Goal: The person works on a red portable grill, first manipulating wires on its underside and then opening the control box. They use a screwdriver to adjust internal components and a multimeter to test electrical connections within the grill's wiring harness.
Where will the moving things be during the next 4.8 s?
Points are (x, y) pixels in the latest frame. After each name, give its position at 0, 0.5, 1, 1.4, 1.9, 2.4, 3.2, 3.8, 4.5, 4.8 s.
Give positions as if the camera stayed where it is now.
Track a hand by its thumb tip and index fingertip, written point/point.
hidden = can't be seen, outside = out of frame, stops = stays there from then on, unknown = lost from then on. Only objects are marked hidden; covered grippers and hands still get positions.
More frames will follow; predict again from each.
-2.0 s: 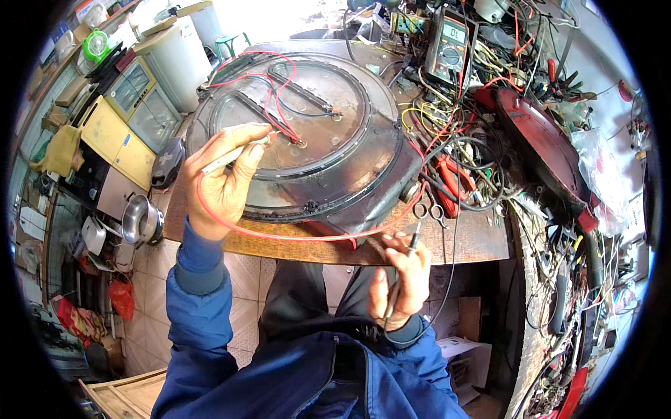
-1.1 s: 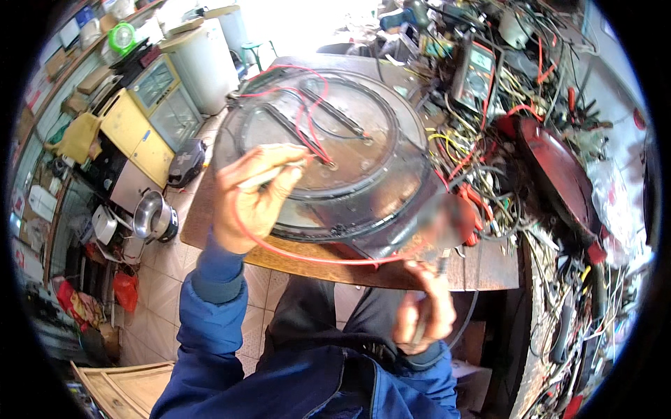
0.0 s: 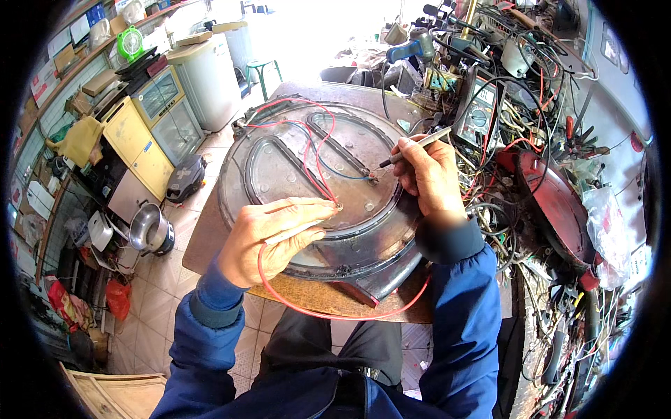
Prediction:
multimeter probe with red lead: (296, 229) (295, 228) (293, 229) (286, 230) (288, 228) (289, 228) (289, 229) (283, 220) (284, 215) (293, 219)
multimeter probe with black lead: (416, 147) (418, 147) (408, 146) (397, 145) (400, 145) (400, 146) (406, 143) (515, 168) (397, 329) (465, 340)
right hand: (403, 140)/(394, 154) (404, 139)/(396, 156) (395, 139)/(389, 160) (381, 145)/(382, 162) (383, 145)/(384, 166) (384, 144)/(385, 164) (390, 143)/(390, 163) (497, 164)/(476, 159) (371, 325)/(387, 309) (443, 320)/(455, 293)

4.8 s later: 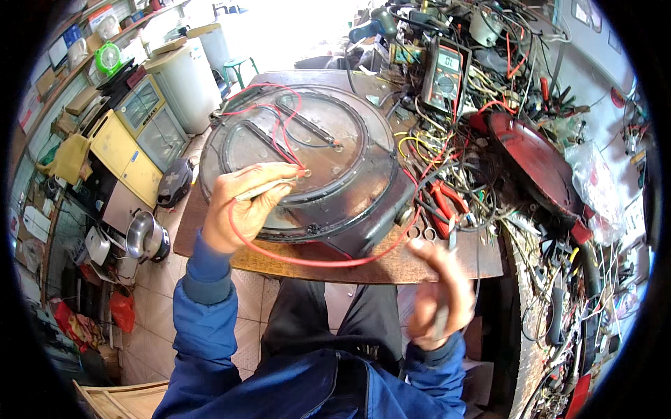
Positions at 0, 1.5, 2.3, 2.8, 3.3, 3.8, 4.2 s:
multimeter probe with red lead: (264, 188) (263, 203) (260, 203) (267, 208) (292, 204) (270, 178) (468, 188)
multimeter probe with black lead: (445, 288) (362, 113) (362, 114) (365, 113) (370, 114) (443, 104) (498, 173)
left hand: (284, 187)/(293, 170) (286, 196)/(289, 177) (285, 195)/(289, 177) (288, 199)/(294, 174) (294, 198)/(298, 175) (272, 175)/(271, 178) (442, 233)/(425, 204)
right hand: (419, 270)/(424, 238) (344, 116)/(345, 133) (345, 117)/(347, 134) (350, 114)/(350, 133) (356, 113)/(355, 131) (432, 103)/(423, 120) (489, 191)/(488, 199)

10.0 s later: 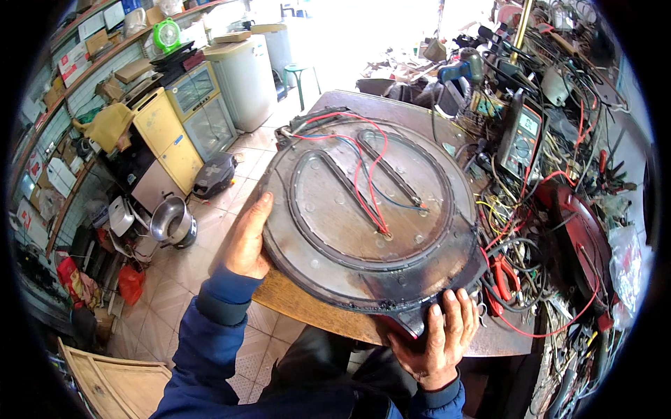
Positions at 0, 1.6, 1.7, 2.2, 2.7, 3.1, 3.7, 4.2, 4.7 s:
red portable electric grill: (370, 220) (313, 264) (306, 266) (356, 293) (413, 177) (426, 154) (432, 133) (435, 125) (435, 126)
black power cord: hidden hidden hidden hidden (377, 257) (396, 268) (404, 289) (300, 328) (288, 296)
left hand: (265, 194)/(285, 185) (202, 177)/(256, 172) (192, 180)/(245, 170) (280, 200)/(303, 190) (327, 209)/(333, 196) (401, 250)/(404, 220) (421, 274)/(426, 266) (353, 271)/(364, 278) (330, 288)/(353, 270)
right hand: (390, 330)/(433, 303) (355, 374)/(359, 358) (334, 382)/(342, 359) (363, 351)/(452, 304) (463, 269)/(532, 186) (503, 209)/(534, 144) (528, 172)/(539, 124) (532, 104)/(540, 118) (514, 54)/(511, 76)

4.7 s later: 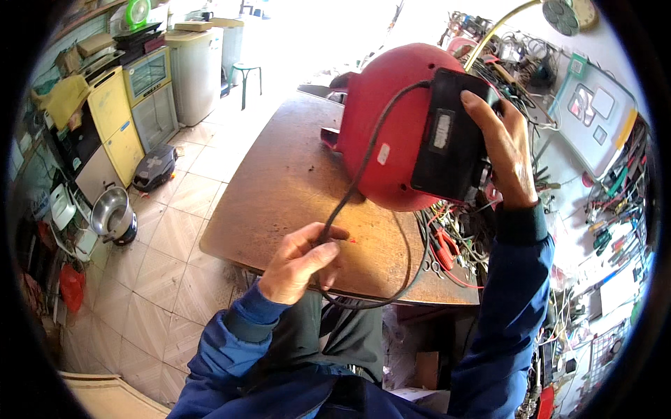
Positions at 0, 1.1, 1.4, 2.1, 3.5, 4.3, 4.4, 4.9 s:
red portable electric grill: (409, 128) (365, 193) (358, 201) (371, 199) (375, 207) stops
black power cord: (323, 236) (305, 242) (290, 247) (370, 217) stops
left hand: (333, 242)/(343, 231) (299, 235)/(289, 207) (285, 231)/(280, 212) (328, 269)/(325, 249) (352, 286)/(362, 253) (354, 280)/(359, 250) (358, 274)/(357, 250) (365, 244)/(370, 242)
right hand: (470, 94)/(463, 103) (439, 232)/(424, 226) (418, 250)/(398, 252) (415, 271)/(428, 256) (400, 270)/(415, 241) (398, 277)/(418, 245) (392, 283)/(421, 255) (349, 291)/(381, 287)

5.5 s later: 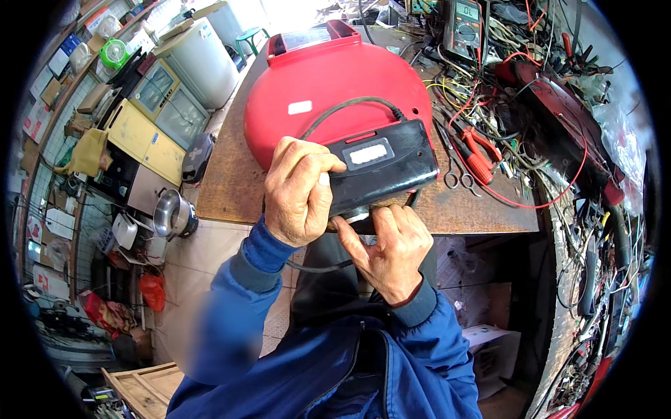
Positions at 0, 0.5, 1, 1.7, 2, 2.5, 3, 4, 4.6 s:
left hand: (323, 171)/(333, 167) (297, 177)/(311, 171) (291, 189)/(307, 175) (326, 223)/(305, 173) (333, 227)/(309, 175) (336, 218)/(311, 173) (336, 223)/(314, 177) (325, 213)/(306, 171) (333, 221)/(326, 180)
right hand: (338, 223)/(373, 221) (348, 228)/(378, 218) (399, 212)/(416, 204) (400, 212)/(428, 188) (397, 215)/(437, 178) (419, 192)/(421, 142) (429, 190)/(425, 150) (427, 190)/(417, 135) (427, 187)/(421, 143)

